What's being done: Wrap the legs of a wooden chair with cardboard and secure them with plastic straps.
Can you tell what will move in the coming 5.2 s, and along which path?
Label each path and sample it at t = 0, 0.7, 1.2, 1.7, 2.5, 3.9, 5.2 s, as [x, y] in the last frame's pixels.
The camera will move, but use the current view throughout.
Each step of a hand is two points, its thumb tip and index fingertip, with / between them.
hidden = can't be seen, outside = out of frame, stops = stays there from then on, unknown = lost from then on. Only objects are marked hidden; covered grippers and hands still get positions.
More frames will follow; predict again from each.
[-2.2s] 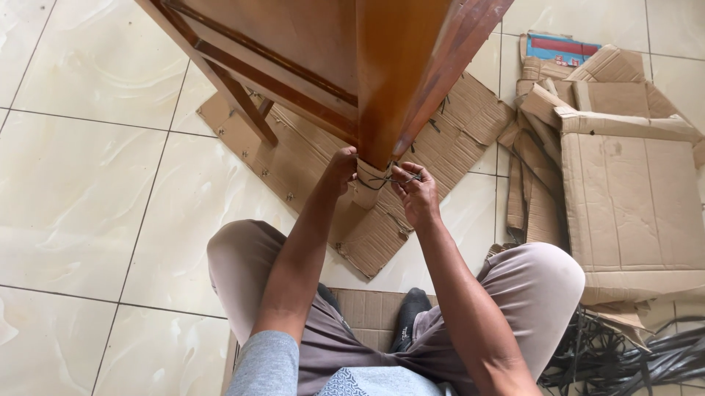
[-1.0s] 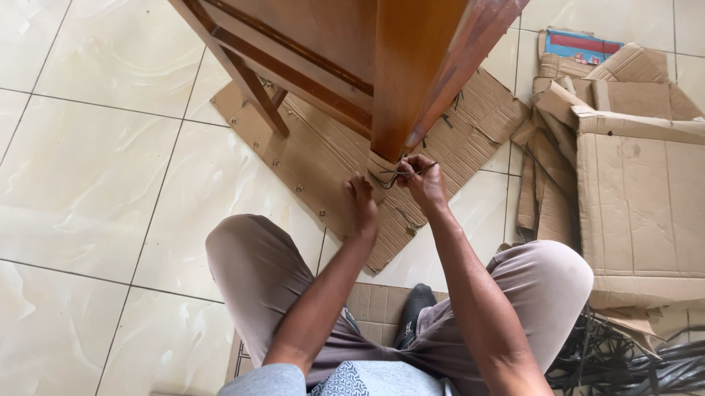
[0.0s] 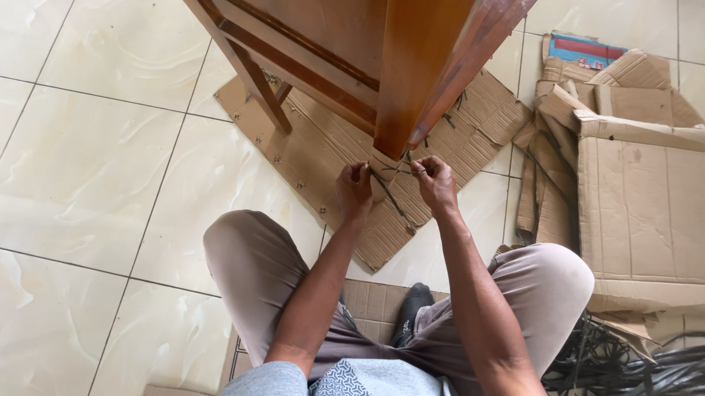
left hand: [367, 167]/[368, 168] [367, 175]/[368, 176] [367, 179]/[371, 176] [373, 185]/[374, 168] [376, 186]/[376, 182] [395, 194]/[392, 187] [389, 198]/[389, 198]
right hand: [410, 165]/[412, 166] [409, 186]/[406, 190] [409, 193]/[403, 187] [418, 191]/[412, 184] [407, 196]/[399, 190] [404, 198]/[403, 196] [401, 192]/[398, 189]

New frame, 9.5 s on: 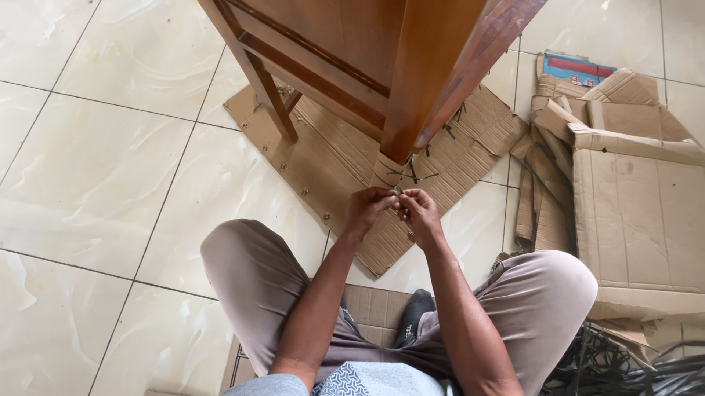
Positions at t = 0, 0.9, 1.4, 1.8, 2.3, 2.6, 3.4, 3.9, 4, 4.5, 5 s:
left hand: [397, 201]/[396, 193] [396, 209]/[398, 206] [389, 205]/[392, 199] [389, 202]/[391, 197] [385, 190]/[392, 195] [392, 193]/[392, 196] stops

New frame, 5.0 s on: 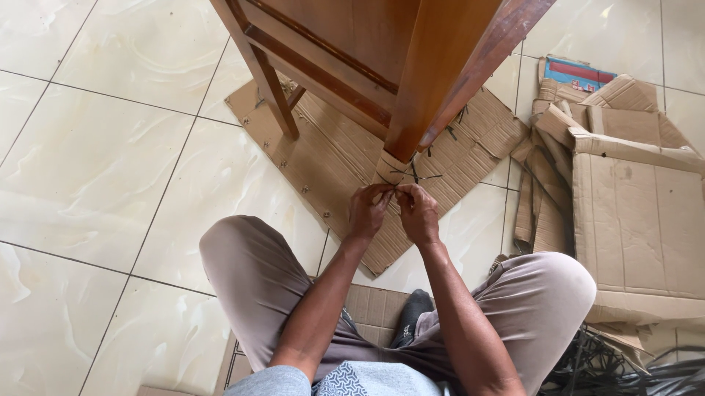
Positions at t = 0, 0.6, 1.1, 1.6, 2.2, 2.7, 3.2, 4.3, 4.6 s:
left hand: [391, 192]/[394, 191] [392, 192]/[390, 189] [393, 191]/[392, 189] [403, 193]/[400, 194] [401, 190]/[398, 192] [405, 192]/[400, 191] [403, 190]/[398, 190] [423, 250]/[424, 250] [421, 255]/[422, 255]
right hand: [401, 193]/[398, 189] [404, 194]/[402, 196] [402, 198]/[400, 199] [404, 200]/[402, 199] [400, 203]/[399, 202] [409, 197]/[406, 200] [424, 194]/[419, 198] [447, 239]/[449, 239] [484, 244]/[493, 245]

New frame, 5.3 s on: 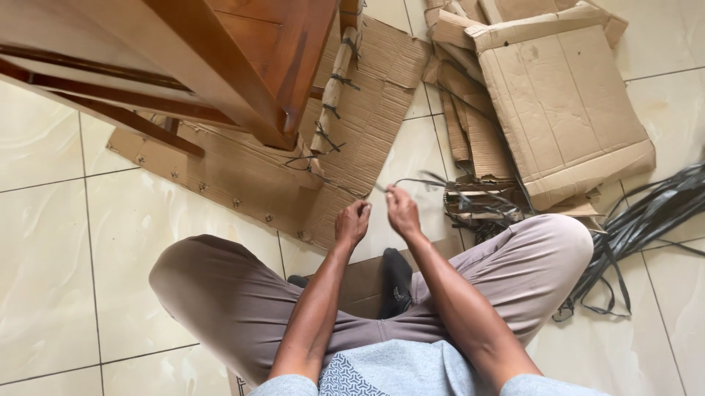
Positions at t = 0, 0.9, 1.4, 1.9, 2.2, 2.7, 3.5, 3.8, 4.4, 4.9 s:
short black plastic strap: [399, 183] [340, 257] [367, 200] [347, 204] [334, 197] [309, 153] [296, 180] [303, 198] [318, 201] [319, 199]
tangled black plastic straps: [454, 195] [349, 208] [342, 228] [327, 235] [294, 249] stops
left hand: [368, 208]/[370, 208] [355, 208]/[360, 213] [354, 192]/[364, 200] [340, 205]/[343, 211] [326, 199]/[329, 208] [276, 157]/[272, 140] [286, 187]/[289, 186] [303, 200]/[305, 199] [323, 200]/[324, 205] [326, 206]/[326, 209]
right hand: [390, 197]/[386, 191] [335, 293]/[344, 302] [374, 195]/[389, 203] [354, 204]/[346, 186] [334, 197]/[338, 203] [325, 132]/[323, 136] [322, 179]/[318, 178] [322, 199]/[318, 193] [325, 219]/[324, 218] [333, 201]/[328, 192]

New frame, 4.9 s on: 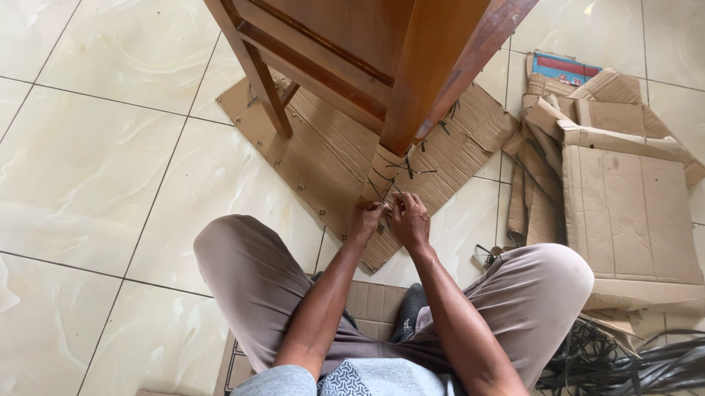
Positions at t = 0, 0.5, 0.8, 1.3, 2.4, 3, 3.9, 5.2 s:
left hand: [387, 208]/[386, 210] [382, 213]/[382, 209] [380, 209]/[378, 204] [383, 202]/[376, 201] [380, 204]/[382, 199] [385, 199]/[377, 201] [370, 200]/[376, 201] [375, 194]/[379, 203]
right hand: [396, 205]/[394, 196] [387, 200]/[386, 200] [387, 200]/[388, 198] [384, 202]/[383, 199] [386, 201]/[384, 197] [397, 195]/[399, 193] [395, 202]/[394, 195] [381, 200]/[381, 195]

